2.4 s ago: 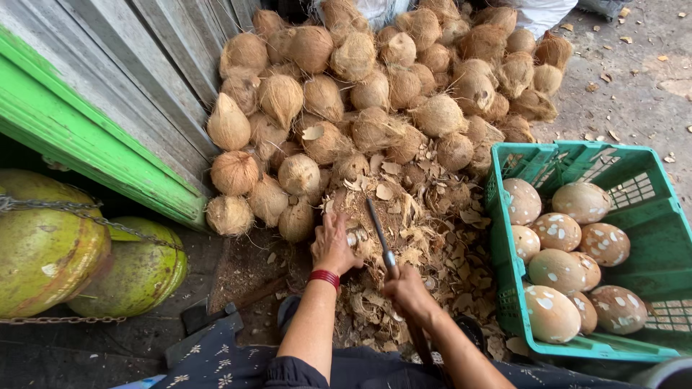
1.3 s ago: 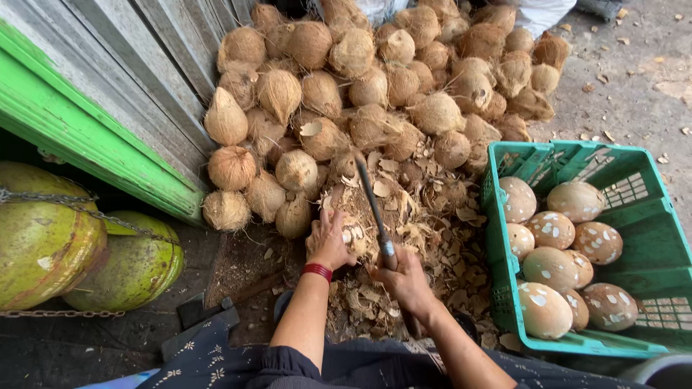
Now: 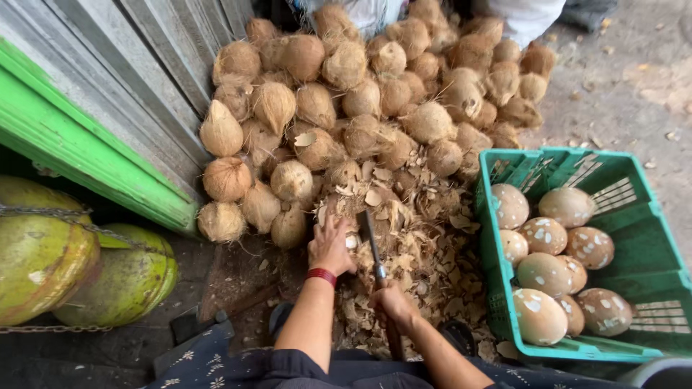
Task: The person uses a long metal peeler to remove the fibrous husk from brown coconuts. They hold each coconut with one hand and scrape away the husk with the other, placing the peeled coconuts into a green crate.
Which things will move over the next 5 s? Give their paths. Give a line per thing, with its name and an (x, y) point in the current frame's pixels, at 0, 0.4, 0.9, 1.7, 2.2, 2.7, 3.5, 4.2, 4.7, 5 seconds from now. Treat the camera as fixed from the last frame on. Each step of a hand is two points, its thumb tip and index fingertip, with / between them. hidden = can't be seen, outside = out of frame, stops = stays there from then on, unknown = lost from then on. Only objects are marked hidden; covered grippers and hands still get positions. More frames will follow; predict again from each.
long metal blade with wooden handle: (379, 272) (401, 255) (394, 241) (377, 271) (379, 270) (374, 276) (385, 276) (394, 271) (387, 270) (379, 272)
left hand: (351, 269)/(344, 222) (356, 267)/(347, 222) (360, 260)/(344, 223) (350, 269)/(346, 222) (352, 268)/(340, 223) (353, 266)/(328, 228) (363, 245)/(320, 212) (357, 272)/(344, 222) (351, 272)/(342, 218) (355, 268)/(337, 218)
right hand: (368, 297)/(369, 294) (383, 272)/(390, 276) (384, 272)/(387, 271) (367, 301)/(370, 294) (373, 299)/(367, 295) (376, 304)/(376, 296) (383, 310)/(385, 298) (386, 292)/(385, 288) (384, 294)/(381, 285) (377, 298)/(377, 291)

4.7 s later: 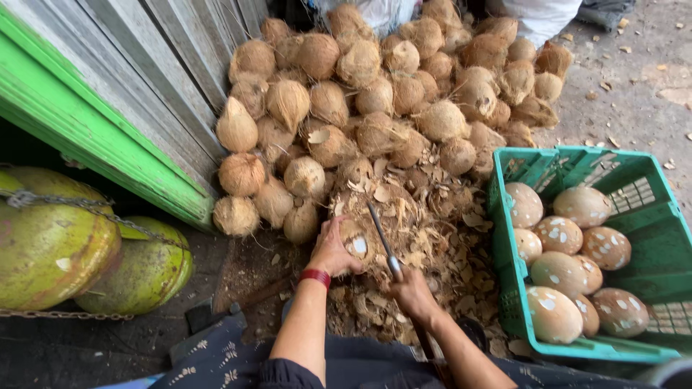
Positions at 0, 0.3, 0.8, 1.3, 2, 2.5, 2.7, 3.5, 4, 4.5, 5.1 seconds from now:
long metal blade with wooden handle: (394, 264) (385, 265) (382, 266) (388, 264) (381, 266) (378, 271) (396, 262) (372, 261) (382, 269) (391, 271) (392, 271)
left hand: (357, 265)/(348, 211) (362, 261)/(344, 212) (373, 259)/(351, 214) (368, 262)/(348, 212) (361, 264)/(343, 209) (366, 263)/(342, 217) (360, 269)/(342, 217) (359, 263)/(339, 220) (357, 268)/(342, 222) (364, 261)/(349, 216) (362, 263)/(345, 218)
right hand: (390, 286)/(387, 278) (383, 290)/(383, 284) (387, 291)/(375, 268) (391, 286)/(387, 291) (378, 289)/(370, 278) (378, 280)/(378, 281) (395, 284)/(392, 283) (370, 290)/(371, 282) (381, 295)/(382, 290) (385, 299)/(389, 295) (389, 300)/(389, 292)

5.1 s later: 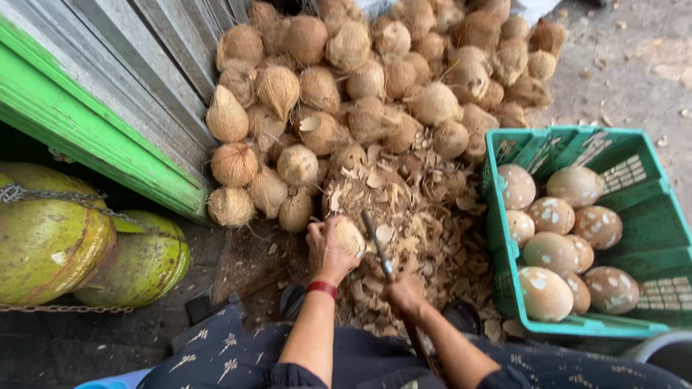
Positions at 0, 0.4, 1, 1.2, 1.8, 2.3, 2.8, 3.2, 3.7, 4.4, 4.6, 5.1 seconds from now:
long metal blade with wooden handle: (388, 267) (381, 252) (383, 251) (381, 268) (383, 263) (389, 263) (388, 265) (394, 244) (394, 258) (380, 260) (377, 260) (384, 264)
left hand: (357, 260)/(340, 215) (358, 252)/(325, 216) (360, 260)/(325, 223) (363, 256)/(333, 226) (354, 263)/(333, 223) (360, 262)/(341, 224) (362, 262)/(344, 225) (361, 262)/(339, 222) (353, 248)/(324, 224) (362, 250)/(341, 218) stops
right hand: (385, 295)/(385, 288) (379, 276)/(384, 270) (377, 280)/(386, 276) (379, 291)/(381, 285) (382, 292)/(383, 287) (383, 293)/(384, 287) (381, 295)/(384, 288) (387, 272)/(396, 271) (391, 289)/(394, 281) (379, 283)/(384, 275) (377, 281)/(375, 278) (383, 283)/(381, 280)

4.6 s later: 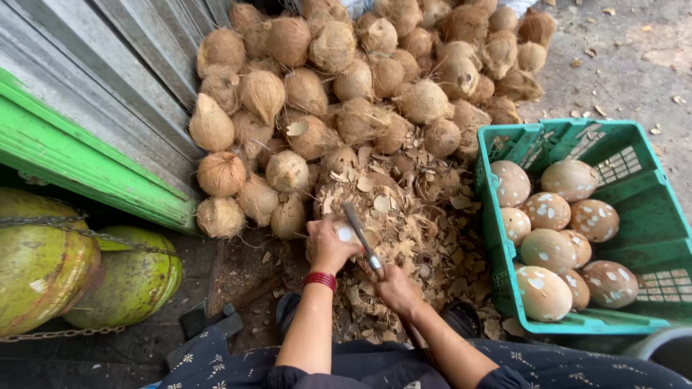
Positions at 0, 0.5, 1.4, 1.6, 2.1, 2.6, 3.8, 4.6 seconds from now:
long metal blade with wooden handle: (374, 263) (382, 267) (379, 260) (376, 274) (377, 274) (377, 261) (386, 270) (385, 262)
left hand: (362, 252)/(338, 219) (354, 257)/(334, 222) (355, 255)/(329, 212) (362, 248)/(326, 215) (345, 257)/(328, 211) (344, 250)/(320, 208) (355, 260)/(332, 227) (371, 253)/(351, 219)

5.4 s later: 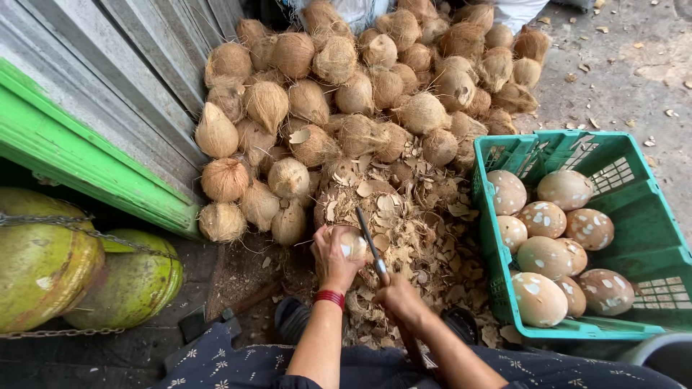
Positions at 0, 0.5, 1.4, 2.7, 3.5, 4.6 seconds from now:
long metal blade with wooden handle: (381, 266) (385, 271) (400, 237) (388, 249) (382, 252) (378, 260)
left hand: (362, 260)/(344, 227) (357, 264)/(350, 231) (354, 258)/(350, 226) (354, 249)/(321, 231) (357, 260)/(321, 223) (362, 260)/(337, 214)
right hand: (376, 295)/(378, 290) (381, 298)/(383, 295) (385, 265)/(400, 267) (381, 277)/(387, 275) (377, 280)/(377, 274) (374, 289)/(378, 286)

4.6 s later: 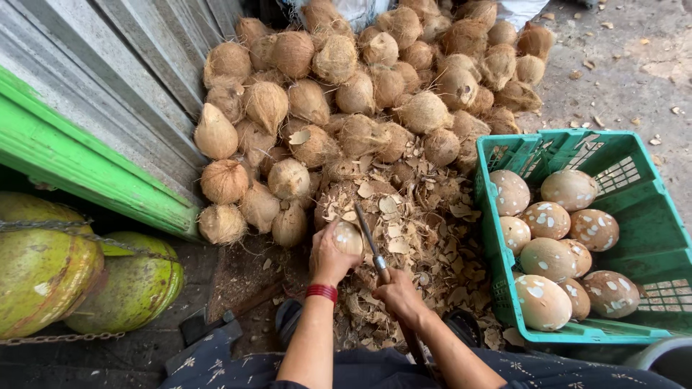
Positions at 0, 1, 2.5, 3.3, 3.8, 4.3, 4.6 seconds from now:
left hand: (363, 262)/(337, 217) (365, 267)/(351, 224) (367, 265)/(346, 230) (354, 264)/(339, 226) (355, 251)/(334, 217) (354, 258)/(338, 220) (348, 264)/(331, 225)
right hand: (376, 292)/(379, 289) (376, 296)/(381, 292) (383, 287)/(386, 286) (380, 299)/(383, 295) (377, 286)/(375, 280) (367, 279)/(378, 279) (376, 297)/(381, 292)

